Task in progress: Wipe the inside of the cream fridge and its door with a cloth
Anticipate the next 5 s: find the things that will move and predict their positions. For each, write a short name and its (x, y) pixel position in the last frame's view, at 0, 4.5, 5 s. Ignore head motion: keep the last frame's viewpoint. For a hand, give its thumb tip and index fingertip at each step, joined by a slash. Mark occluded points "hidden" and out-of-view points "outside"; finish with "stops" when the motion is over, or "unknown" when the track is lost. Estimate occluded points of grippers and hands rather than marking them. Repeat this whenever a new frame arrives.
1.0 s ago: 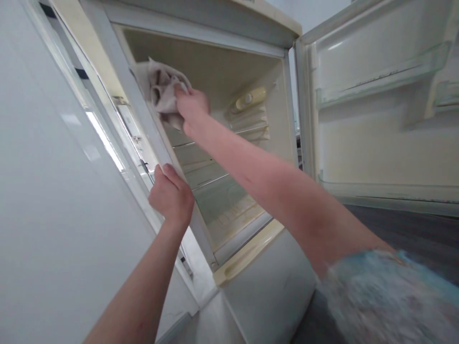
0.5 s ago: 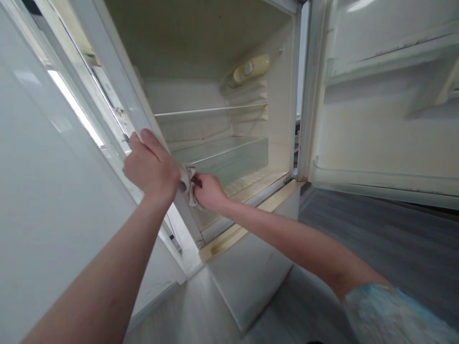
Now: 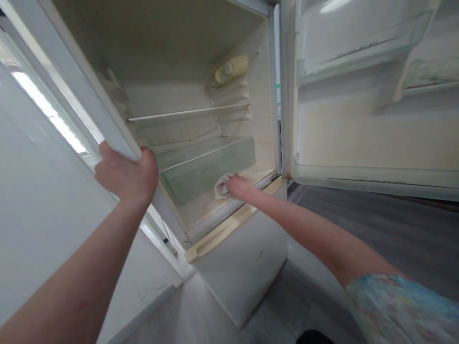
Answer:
off-white cleaning cloth: (223, 186) hidden (318, 126)
glass fridge shelf: (185, 117) (239, 159) (235, 173)
left hand: (146, 154)/(113, 148) (218, 166)/(218, 171) (243, 185)/(243, 188)

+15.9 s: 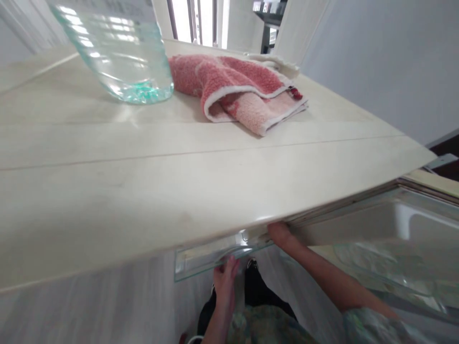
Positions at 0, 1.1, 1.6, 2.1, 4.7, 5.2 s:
off-white cleaning cloth: hidden (318, 309) outside outside outside outside
glass fridge shelf: (226, 250) hidden (271, 221) (436, 271) stops
right hand: (273, 232)/(271, 234) (320, 293)/(306, 299) outside outside outside outside

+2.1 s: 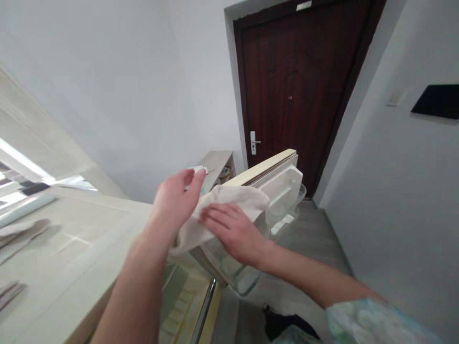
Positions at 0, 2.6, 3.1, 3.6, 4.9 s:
off-white cleaning cloth: (222, 210) (321, 173) (303, 184) (292, 189) (235, 236)
cream fridge door: (262, 201) hidden (251, 216) stops
right hand: (213, 231)/(198, 220) (316, 178)/(313, 183) (291, 183)/(286, 185) (286, 194)/(282, 197) (227, 237)/(219, 233)

